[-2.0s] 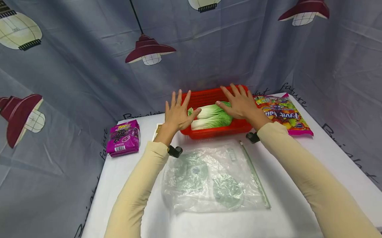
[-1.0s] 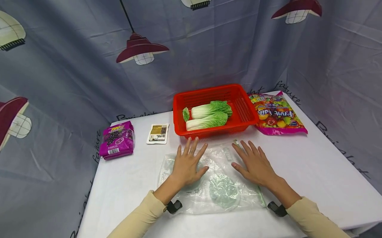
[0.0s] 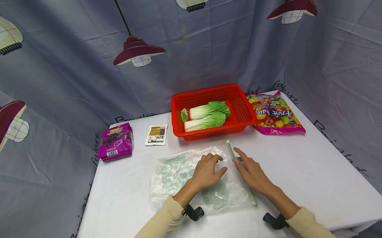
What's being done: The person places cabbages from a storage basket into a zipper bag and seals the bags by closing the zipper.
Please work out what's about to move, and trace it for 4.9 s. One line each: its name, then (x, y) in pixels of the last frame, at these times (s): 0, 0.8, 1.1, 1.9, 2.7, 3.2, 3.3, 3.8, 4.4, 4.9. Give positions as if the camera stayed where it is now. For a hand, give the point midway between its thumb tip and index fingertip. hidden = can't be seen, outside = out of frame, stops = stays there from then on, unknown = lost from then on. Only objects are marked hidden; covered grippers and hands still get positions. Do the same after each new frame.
clear plastic zipper bag: (201, 180) (186, 183) (184, 182) (181, 184) (179, 184) (175, 183) (174, 183) (171, 184) stops
left hand: (227, 164) (221, 168) (215, 166) (207, 166) (203, 163) (201, 162) (200, 162) (198, 163) (198, 164) (198, 166)
right hand: (238, 156) (225, 166) (220, 177) (214, 184) (213, 180) (214, 175) (213, 172) (211, 157) (206, 143) (199, 125)

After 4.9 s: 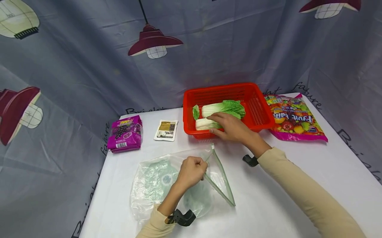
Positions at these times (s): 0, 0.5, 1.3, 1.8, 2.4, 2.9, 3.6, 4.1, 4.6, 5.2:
napa cabbage: (216, 123) (216, 123) (217, 123) (216, 120) (215, 114) (219, 117) (229, 146) (232, 164) (227, 169) (221, 170)
right hand: (213, 125) (213, 119) (217, 123) (216, 119) (217, 115) (224, 119) (235, 147) (238, 164) (231, 169) (223, 170)

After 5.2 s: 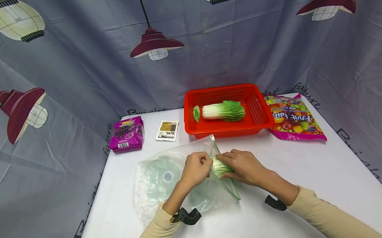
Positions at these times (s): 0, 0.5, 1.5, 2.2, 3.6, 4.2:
clear plastic zipper bag: (182, 181) (181, 180) (178, 178) (177, 178) (179, 174) (189, 171)
napa cabbage: (222, 168) (216, 170) (200, 171) stops
left hand: (212, 165) (213, 165) (214, 166) (209, 162) (186, 155) (178, 154)
right hand: (223, 168) (220, 170) (214, 172) (219, 159) (224, 160) (226, 155)

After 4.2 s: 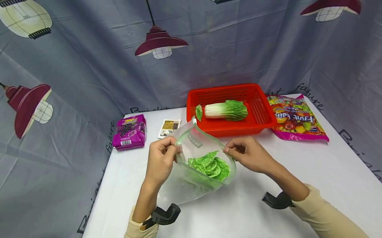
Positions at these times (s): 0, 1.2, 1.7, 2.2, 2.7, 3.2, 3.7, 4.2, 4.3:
clear plastic zipper bag: (192, 169) (204, 157) (211, 153) stops
napa cabbage: (204, 170) (202, 169) (208, 163) (209, 160) (207, 159) (207, 161) (207, 163) stops
napa cabbage: (226, 110) (226, 110) (226, 110) (226, 108) (225, 109) (227, 112) (228, 105) (232, 101) (235, 100)
left hand: (181, 151) (177, 145) (187, 136) (192, 133) stops
right hand: (229, 154) (234, 142) (240, 112) (229, 104) (228, 109) (235, 108) (237, 101) (248, 98) (251, 98)

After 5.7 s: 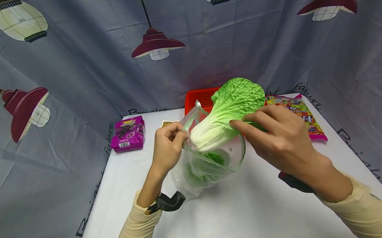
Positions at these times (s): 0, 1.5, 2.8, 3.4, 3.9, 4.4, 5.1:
clear plastic zipper bag: (205, 159) (201, 159) (213, 150) (219, 147) (226, 144) (231, 156) (229, 160)
napa cabbage: (205, 167) (201, 170) (219, 163) (226, 159) (233, 160) (233, 164) (232, 170)
napa cabbage: (228, 116) (212, 138) (201, 150) (212, 147) (210, 153) (211, 158) (212, 166)
right hand: (244, 124) (248, 127) (242, 119) (254, 157) (276, 124) (215, 139) (217, 145)

